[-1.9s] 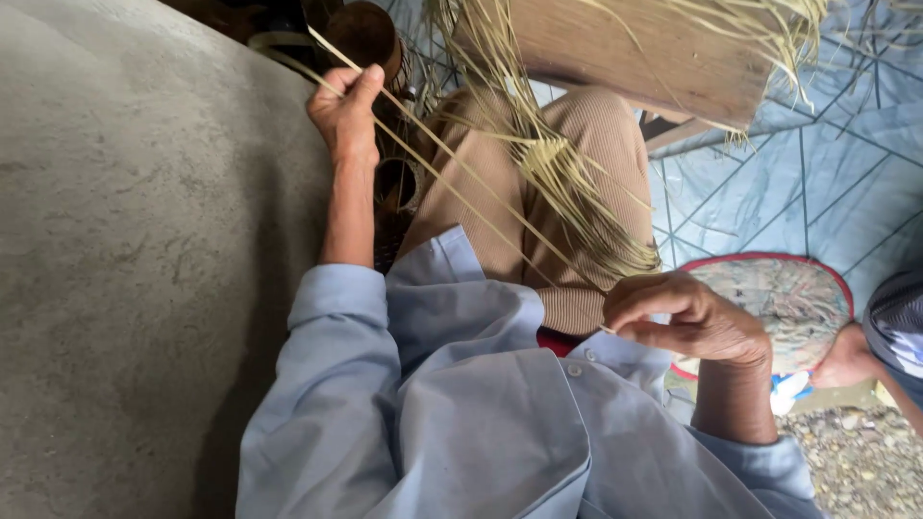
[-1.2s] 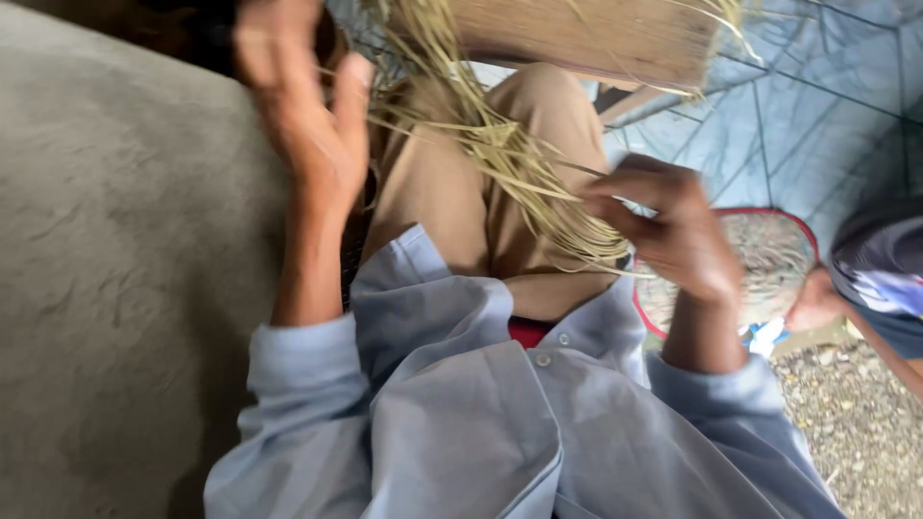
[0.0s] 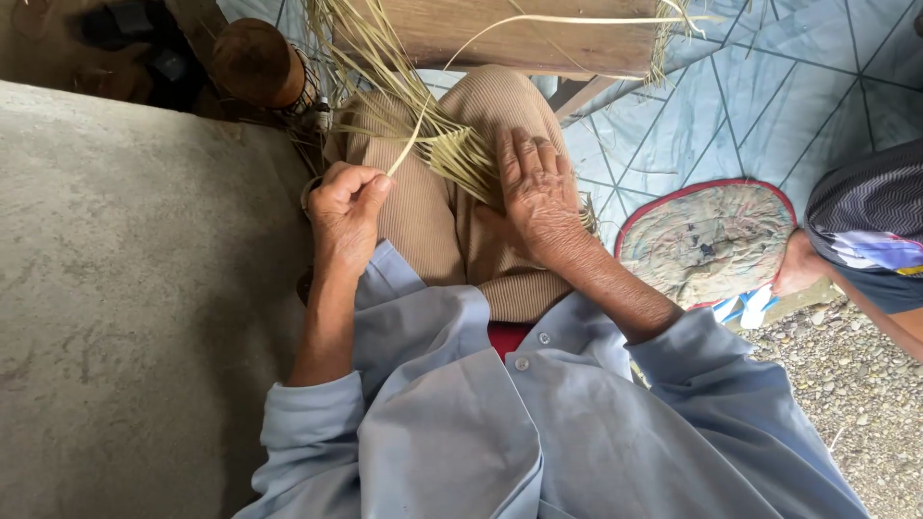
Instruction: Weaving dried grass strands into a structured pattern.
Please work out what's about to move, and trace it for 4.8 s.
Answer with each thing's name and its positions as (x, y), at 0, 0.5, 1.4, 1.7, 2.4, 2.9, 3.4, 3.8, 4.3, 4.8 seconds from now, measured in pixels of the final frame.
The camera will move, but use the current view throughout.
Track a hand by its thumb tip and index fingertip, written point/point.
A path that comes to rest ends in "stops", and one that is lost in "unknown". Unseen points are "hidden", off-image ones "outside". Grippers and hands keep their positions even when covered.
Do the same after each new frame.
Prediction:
partly woven bundle of dried grass: (456, 150) (435, 170) (427, 178) (428, 177) (429, 179) (426, 182) (426, 182) (430, 172) (426, 178) (428, 182)
long single dried grass strand: (483, 32) (480, 59) (465, 49) (468, 49) (466, 30) (467, 38) (467, 39) (470, 37) (489, 60) (493, 60)
left hand: (387, 179)/(388, 181) (393, 187)/(390, 178) (410, 184)/(394, 187) (408, 185)/(393, 189) (416, 170)/(402, 176) (407, 173)/(392, 179) (408, 172)/(393, 178) (407, 174)/(396, 175) (396, 180)/(398, 172) (405, 191)/(402, 178)
right hand: (483, 222)/(503, 137) (467, 229)/(462, 181) (460, 236)/(456, 189) (458, 237)/(454, 190) (457, 237)/(454, 191) (450, 231)/(453, 197) (452, 234)/(453, 218) (477, 214)/(466, 194) (476, 210)/(456, 200) (474, 211)/(456, 200)

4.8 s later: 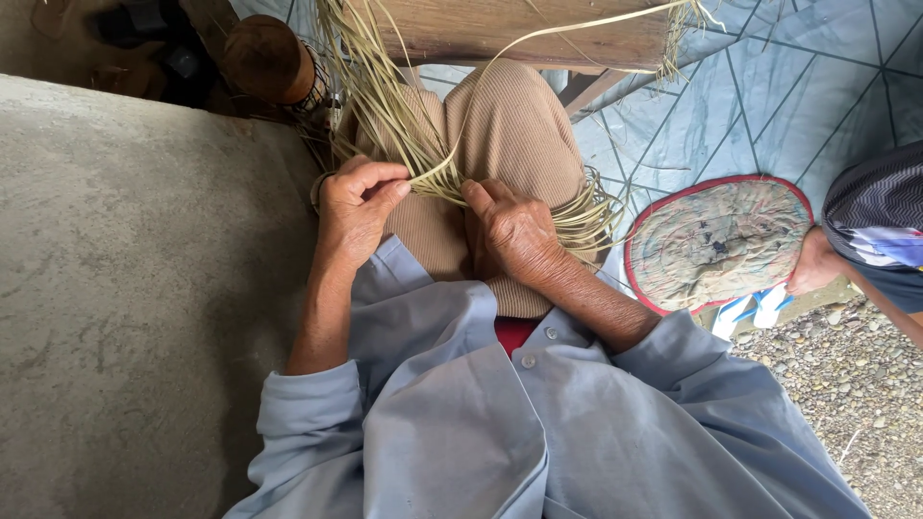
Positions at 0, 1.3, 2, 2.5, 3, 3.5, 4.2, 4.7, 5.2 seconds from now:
long single dried grass strand: (502, 52) (476, 139) hidden hidden hidden hidden hidden hidden hidden
left hand: (412, 184)/(410, 172) (409, 175)/(417, 173) (421, 177)/(421, 170) (424, 176)/(420, 174) (419, 174)/(423, 175) (420, 175)/(417, 177) (430, 172)/(421, 171) stops
right hand: (482, 205)/(463, 194) (532, 133)/(521, 121) (439, 193)/(442, 183) (443, 165)/(430, 160) (434, 153)/(436, 166) (417, 148)/(420, 150) (437, 186)/(442, 179) (455, 184)/(467, 184) (443, 173)/(434, 175)

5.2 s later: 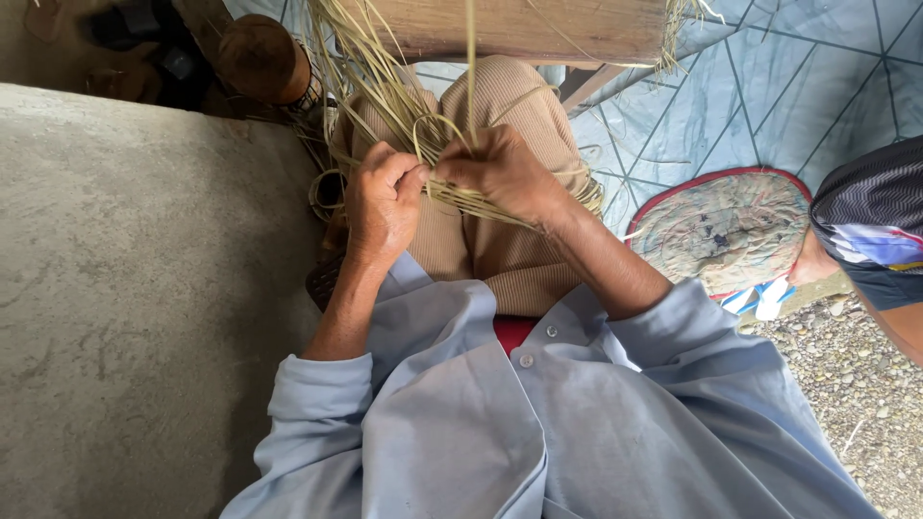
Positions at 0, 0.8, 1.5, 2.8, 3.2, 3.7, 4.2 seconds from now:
right hand: (440, 171)/(432, 174) (431, 152)/(433, 161) (426, 196)/(431, 184) (452, 166)/(439, 161) (455, 171)/(442, 172) (435, 156)/(436, 156) (413, 153)/(412, 144)

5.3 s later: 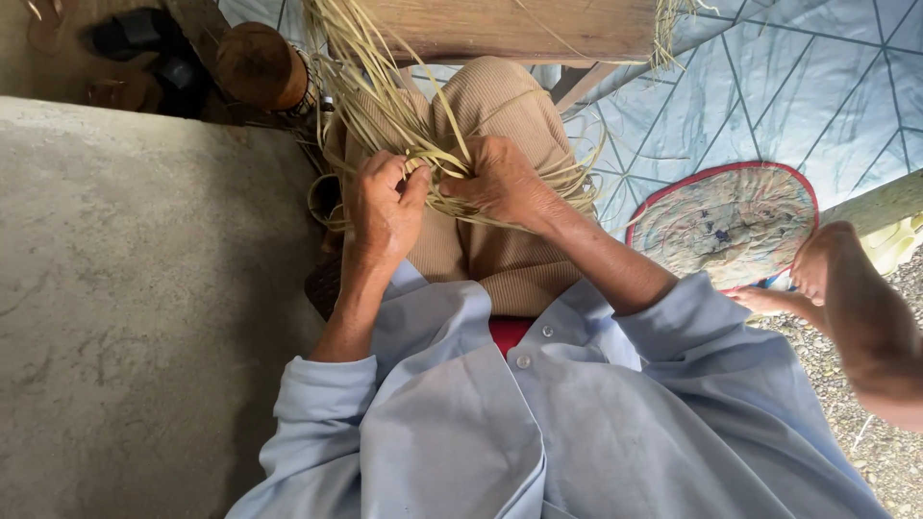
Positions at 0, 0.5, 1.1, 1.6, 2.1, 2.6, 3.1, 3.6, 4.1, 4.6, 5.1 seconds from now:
left hand: (426, 169)/(415, 173) (434, 176)/(420, 177) (432, 175)/(434, 151) (435, 165)/(422, 173) (432, 170)/(418, 178) (439, 173)/(419, 179) (429, 170)/(423, 166) (431, 171)/(422, 172) (433, 169)/(422, 175) (437, 169)/(423, 176) (456, 167)/(438, 169)
right hand: (441, 188)/(452, 187) (425, 172)/(425, 168) (414, 151)/(431, 159) (433, 198)/(440, 183) (451, 187)/(460, 184) (432, 173)/(430, 167) (430, 149)/(449, 162) (423, 161)/(429, 161) (438, 207)/(431, 182) (452, 175)/(468, 175) (432, 177)/(437, 165)

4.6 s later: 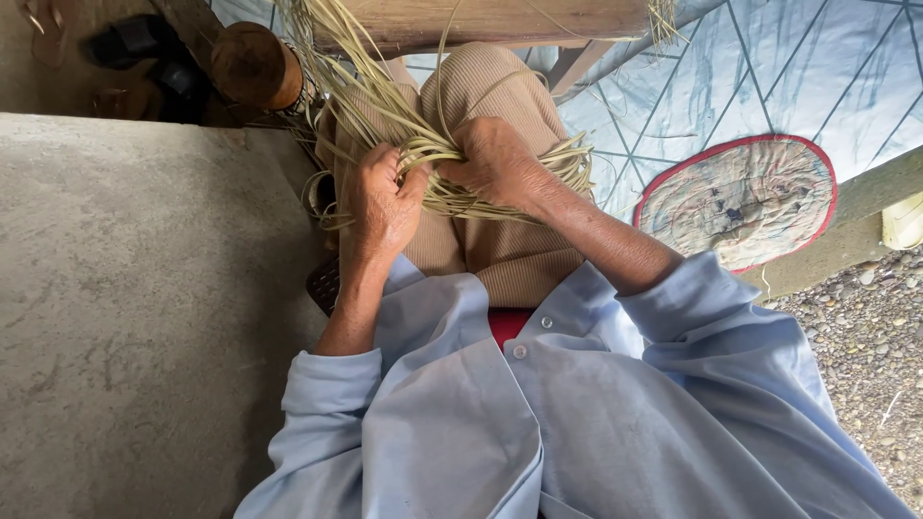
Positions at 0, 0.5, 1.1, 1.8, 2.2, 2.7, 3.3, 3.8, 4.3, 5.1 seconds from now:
partly woven bundle of dried grass: (433, 169) (433, 172) (441, 173) (432, 163) (424, 178) (409, 181) (406, 174) (407, 176) (397, 180) (405, 179)
left hand: (425, 162)/(412, 169) (443, 159)/(425, 162) (429, 153)/(422, 154) (424, 169)/(421, 169) (406, 163)/(401, 164) (365, 135)/(375, 141) (278, 132)/(302, 149) (381, 182)/(377, 181) (380, 184)/(374, 178) (393, 186)/(388, 181)
right hand: (443, 167)/(459, 166) (420, 170)/(424, 158) (446, 154)/(456, 145) (450, 201)/(443, 198) (519, 224)/(515, 221) (452, 202)/(460, 204) (450, 200)/(455, 202) (438, 208)/(452, 203) (410, 207)/(402, 193) (414, 206)/(428, 203)

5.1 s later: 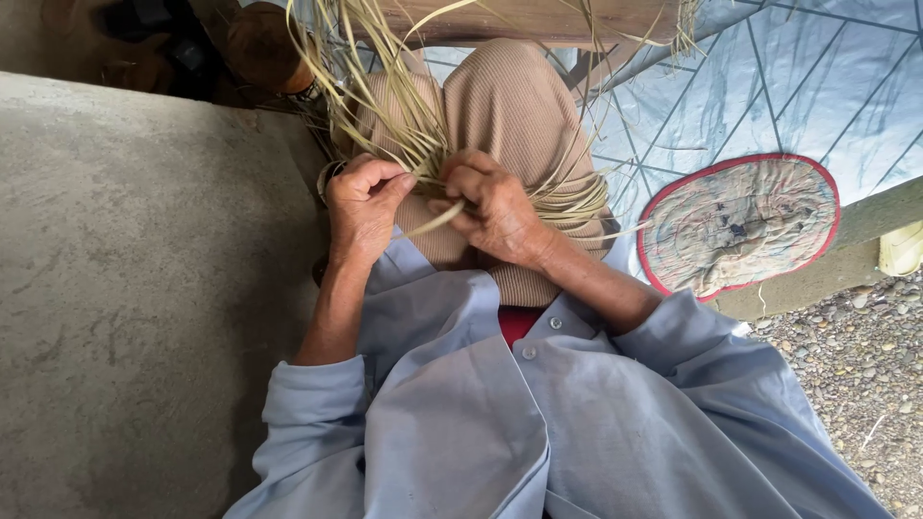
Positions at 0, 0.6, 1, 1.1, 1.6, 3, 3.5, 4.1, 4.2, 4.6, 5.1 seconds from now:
partly woven bundle of dried grass: (428, 170) (434, 171) (427, 173) (424, 171) (424, 174) (436, 187) (444, 185) (429, 177) (422, 173) (414, 169) (435, 179)
left hand: (414, 177)/(410, 171) (409, 179)/(402, 182) (408, 149)/(396, 151) (375, 117)/(369, 114) (308, 147)/(312, 163) (356, 179)/(417, 170) (371, 184)/(399, 189) (400, 193)/(407, 199) (390, 190)/(401, 198) (400, 180)/(396, 194) (420, 185)/(414, 205)
right hand: (436, 198)/(450, 195) (481, 176)/(495, 111) (446, 206)/(467, 184) (447, 205)/(467, 185) (448, 205)/(466, 191) (449, 218)/(476, 219) (441, 225)/(467, 230) (429, 216)/(452, 220) (424, 213)/(446, 217) (412, 209)/(432, 216) (429, 223)/(449, 228)

